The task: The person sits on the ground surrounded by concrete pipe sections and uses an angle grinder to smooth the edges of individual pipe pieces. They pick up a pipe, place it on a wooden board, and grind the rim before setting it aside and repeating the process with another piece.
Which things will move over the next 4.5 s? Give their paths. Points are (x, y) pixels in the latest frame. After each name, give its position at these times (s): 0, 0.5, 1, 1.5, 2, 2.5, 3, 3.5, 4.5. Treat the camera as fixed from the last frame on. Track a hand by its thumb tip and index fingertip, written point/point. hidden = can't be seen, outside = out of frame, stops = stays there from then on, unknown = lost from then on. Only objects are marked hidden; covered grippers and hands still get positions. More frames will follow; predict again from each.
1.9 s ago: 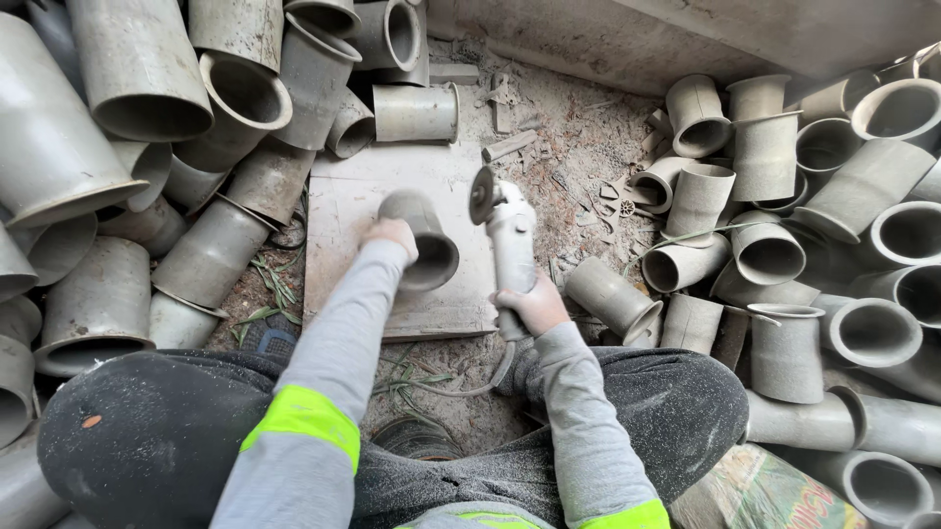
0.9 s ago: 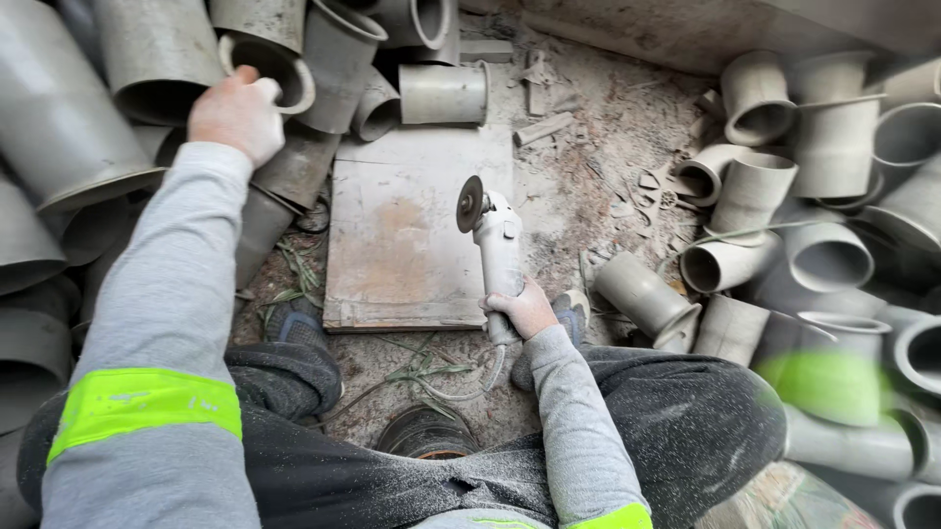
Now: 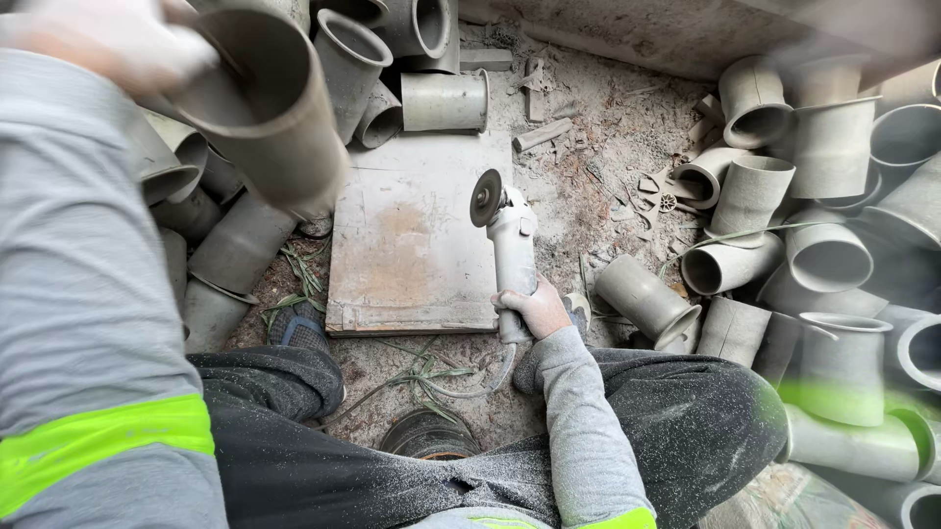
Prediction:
white angle grinder: (513, 253) (526, 254) (533, 252) (501, 215) (479, 184) (476, 182) (476, 187) (477, 192) (477, 209)
short gray flanged pipe: hidden (416, 235) (430, 221) (442, 224) stops
right hand: (499, 297)/(508, 282) (508, 295)/(517, 282) (514, 294)/(526, 277) (487, 260)/(498, 248) (469, 226)/(479, 217) (467, 222)/(490, 207) (466, 227)/(488, 211) (468, 235)/(482, 221) (471, 252)/(485, 239)

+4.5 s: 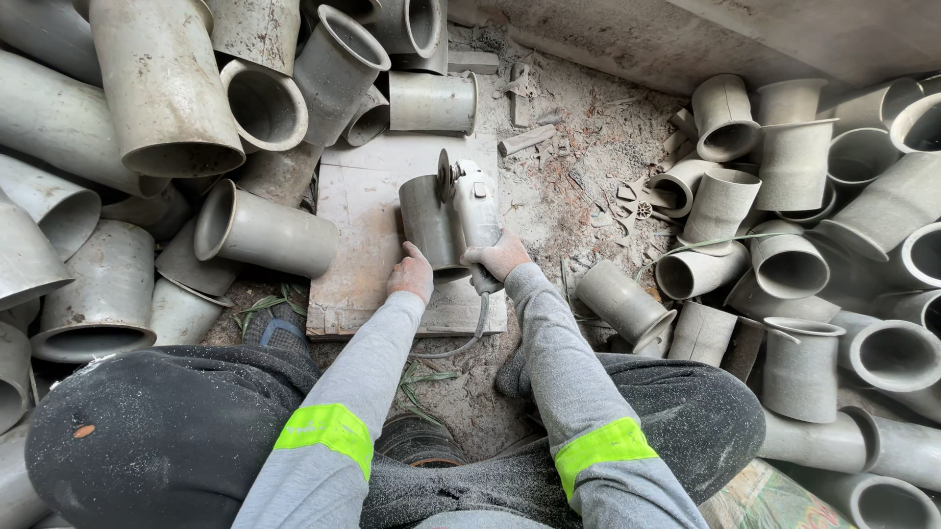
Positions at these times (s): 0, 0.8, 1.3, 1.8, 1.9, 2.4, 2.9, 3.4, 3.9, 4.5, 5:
white angle grinder: (475, 215) (478, 227) (479, 236) (482, 247) (482, 248) (484, 258) (487, 268) (488, 275) (490, 282) (492, 287) (564, 263)
short gray flanged pipe: (431, 226) (430, 227) (430, 227) (430, 227) (430, 228) (430, 227) (431, 228) (431, 228) (432, 229) (433, 228) (433, 246)
right hand: (468, 259)/(482, 245) (469, 273)/(482, 255) (470, 282)/(480, 265) (472, 295)/(487, 275) (473, 298)/(488, 278) (473, 307)/(492, 285) (476, 317)/(496, 290) (478, 327)/(500, 303) (480, 332)/(498, 305) (484, 337)/(502, 310) (543, 302)/(550, 288)

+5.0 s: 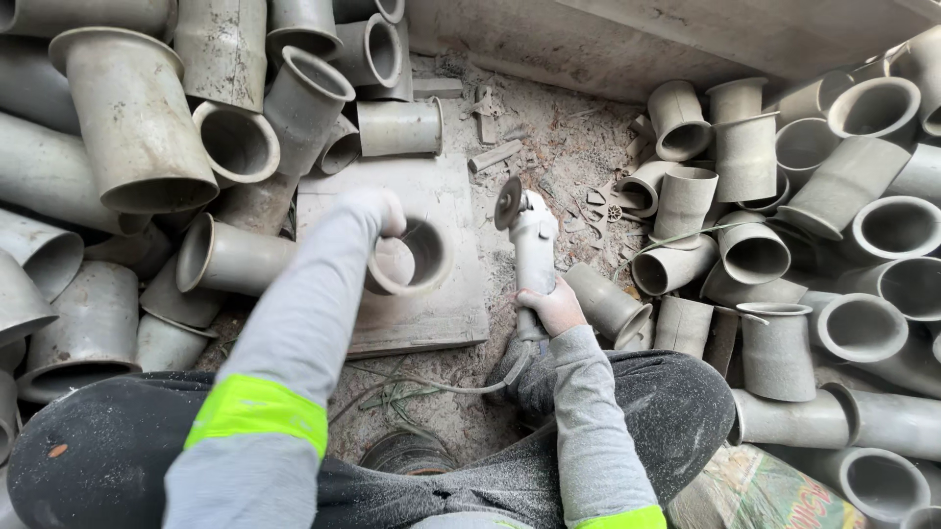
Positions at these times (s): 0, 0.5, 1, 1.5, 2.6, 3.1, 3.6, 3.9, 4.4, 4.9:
white angle grinder: (534, 257) (512, 259) (486, 259) (498, 256) (453, 219) (432, 200) (430, 199) (431, 200) (432, 206) (432, 209)
short gray flanged pipe: (238, 259) (238, 259) (262, 248) (385, 243) (397, 244) stops
left hand: (402, 213)/(396, 211) (350, 94)/(340, 91) (240, 251)/(225, 243) (399, 292)/(402, 277) (384, 283)/(359, 246) (387, 273)/(362, 242) stops
right hand: (517, 296)/(524, 283) (498, 300)/(502, 292) (475, 299)/(481, 288) (485, 296)/(493, 285) (443, 261)/(455, 247) (426, 239)/(440, 226) (425, 239)/(442, 223) (425, 240)/(445, 227) (424, 245)/(439, 231) (426, 250)/(447, 234)

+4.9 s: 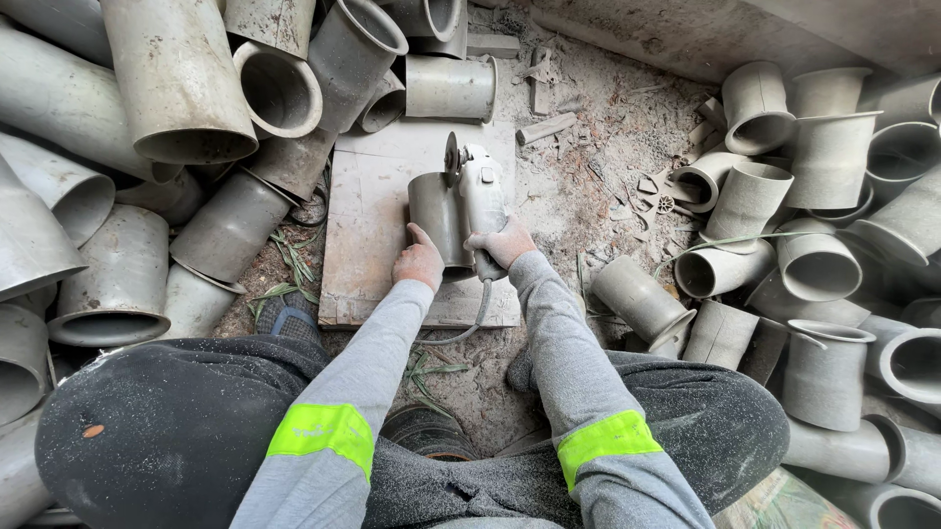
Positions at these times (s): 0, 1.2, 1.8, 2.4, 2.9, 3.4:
white angle grinder: (482, 200) (485, 226) (487, 239) (491, 254) (492, 263) (492, 271)
right hand: (471, 244)/(493, 227) (474, 271)/(490, 259) (477, 285)/(493, 268) (477, 300)/(500, 278) (478, 310)/(502, 284) (478, 320)/(502, 296)

